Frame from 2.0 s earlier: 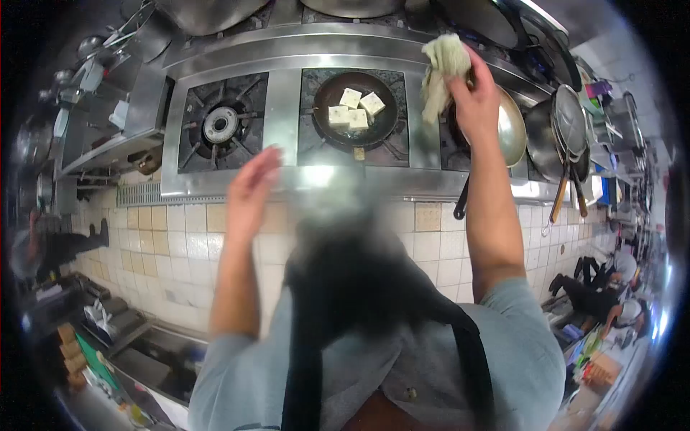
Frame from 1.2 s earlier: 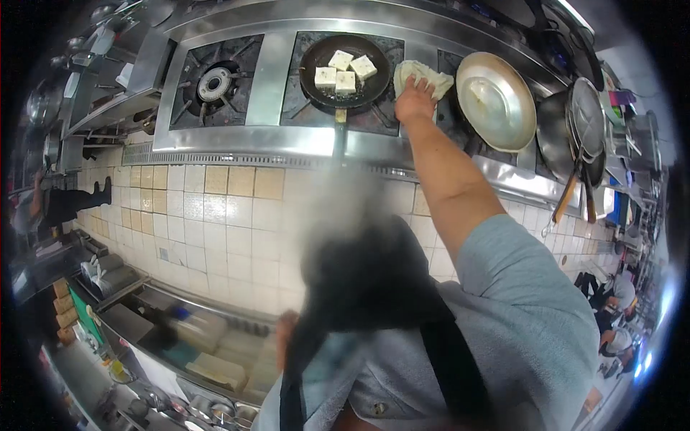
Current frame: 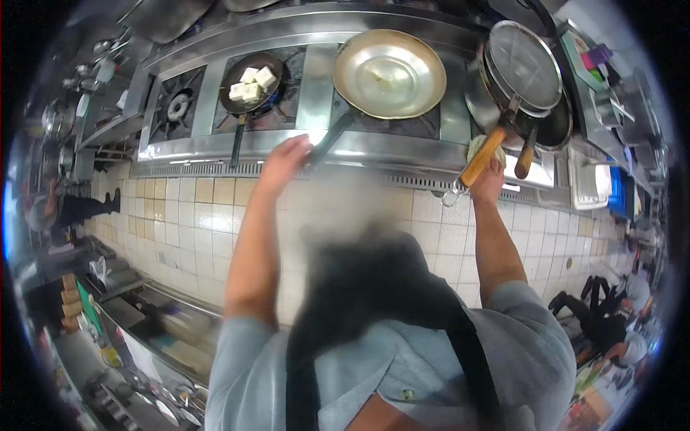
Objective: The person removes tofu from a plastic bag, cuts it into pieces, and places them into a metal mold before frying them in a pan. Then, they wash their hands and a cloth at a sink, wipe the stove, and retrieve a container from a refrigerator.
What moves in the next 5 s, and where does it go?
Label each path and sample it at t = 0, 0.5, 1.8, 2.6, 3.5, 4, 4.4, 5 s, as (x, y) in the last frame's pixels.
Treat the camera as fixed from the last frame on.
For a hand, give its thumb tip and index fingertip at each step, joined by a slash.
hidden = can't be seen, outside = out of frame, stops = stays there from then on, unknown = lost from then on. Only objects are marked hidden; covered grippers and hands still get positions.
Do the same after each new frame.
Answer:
pale yellow cloth: (484, 153) (453, 186) (339, 37) (454, 108) (450, 145) stops
large silver frying pan: (389, 74) (380, 77) (167, 94) (163, 97) (159, 103) stops
left hand: (307, 143)/(310, 143) (346, 167)/(339, 161) (175, 158)/(174, 161) (171, 158)/(170, 158) (172, 199)/(183, 195) (263, 234)/(264, 231) (259, 258)/(260, 255) (227, 286)/(229, 283)
right hand: (479, 167)/(486, 151) (459, 186)/(458, 182) (347, 47)/(337, 43) (448, 121)/(455, 117) (393, 279)/(398, 278) (427, 268)/(428, 263) (415, 262)/(415, 259) (354, 279)/(358, 275)

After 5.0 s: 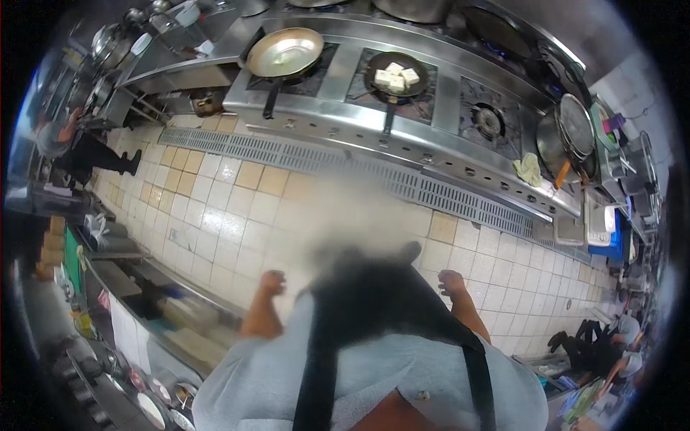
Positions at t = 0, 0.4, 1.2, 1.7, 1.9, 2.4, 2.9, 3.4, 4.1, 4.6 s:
left hand: (281, 272)/(281, 271) (285, 271)/(286, 270) (308, 283)/(307, 281) (297, 291)/(298, 290) (302, 305)/(302, 301) (302, 287)/(300, 284) (293, 301)/(292, 294) (250, 310)/(249, 307) (227, 300)/(228, 300) (194, 281)/(199, 283)
right hand: (438, 273)/(438, 271) (441, 284)/(439, 277) (439, 325)/(443, 325) (440, 300)/(439, 296) (436, 304)/(439, 298) (439, 310)/(439, 305) (429, 297)/(431, 296) (353, 233)/(354, 234) (259, 168)/(261, 168) (173, 168)/(175, 166)

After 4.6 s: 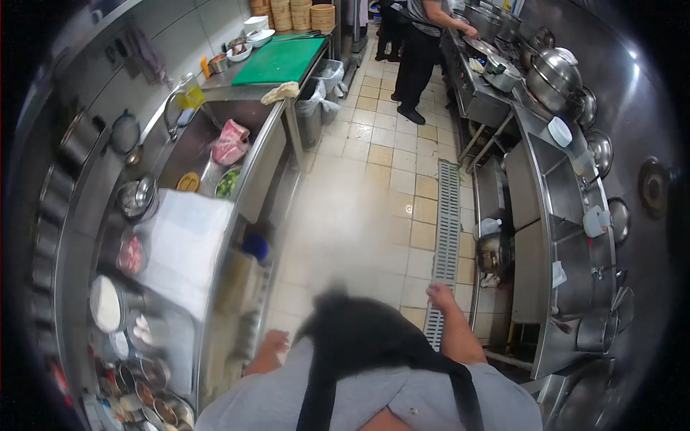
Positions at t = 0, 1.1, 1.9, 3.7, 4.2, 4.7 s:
left hand: (288, 329)/(288, 330) (311, 173)/(312, 177) (339, 52)/(336, 53) outside outside outside
right hand: (428, 289)/(429, 285) (415, 119)/(417, 120) outside outside outside outside

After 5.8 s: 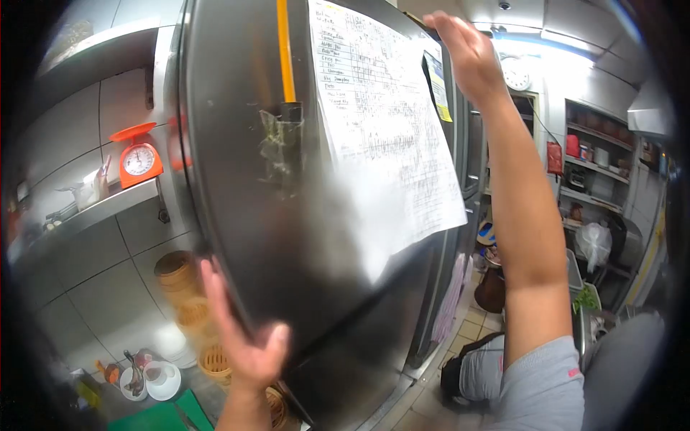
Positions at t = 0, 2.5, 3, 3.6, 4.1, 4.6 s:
steel upper refrigerator door: (329, 162) (235, 308) stops
plastic container with yellow lid: (463, 422) (463, 422) (463, 422) (492, 411) (468, 406) (455, 342)

